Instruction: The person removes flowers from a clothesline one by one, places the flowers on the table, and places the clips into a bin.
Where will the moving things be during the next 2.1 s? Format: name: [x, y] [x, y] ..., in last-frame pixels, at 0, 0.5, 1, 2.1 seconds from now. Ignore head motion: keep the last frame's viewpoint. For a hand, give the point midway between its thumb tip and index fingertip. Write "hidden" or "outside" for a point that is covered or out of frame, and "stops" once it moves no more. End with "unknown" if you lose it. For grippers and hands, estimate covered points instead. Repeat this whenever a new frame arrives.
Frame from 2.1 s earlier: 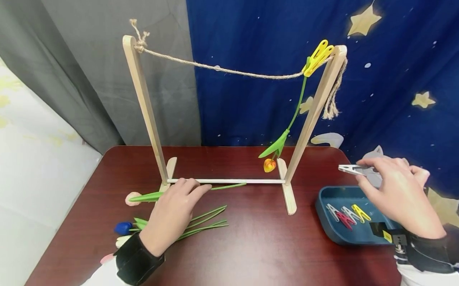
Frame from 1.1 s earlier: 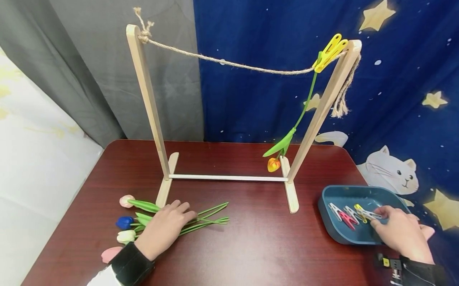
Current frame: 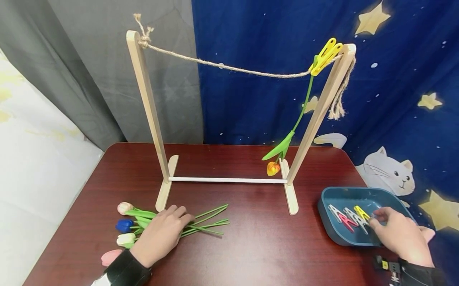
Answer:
left hand: [192, 222] [205, 206] [222, 182] [279, 115]
right hand: [380, 219] [378, 194] [378, 149] [339, 48]

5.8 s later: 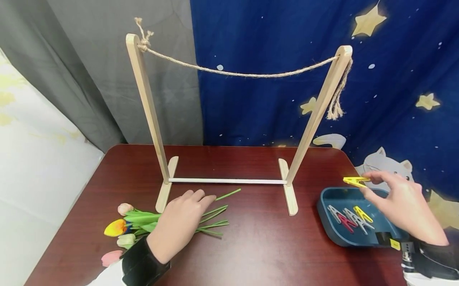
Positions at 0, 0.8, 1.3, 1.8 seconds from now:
orange-yellow tulip: [171, 215] [158, 239] stops
yellow clothespin: [356, 182] [359, 212] [358, 213] [356, 214]
left hand: [212, 203] [202, 219] [200, 220] [196, 221]
right hand: [367, 184] [370, 214] [367, 219] [365, 220]

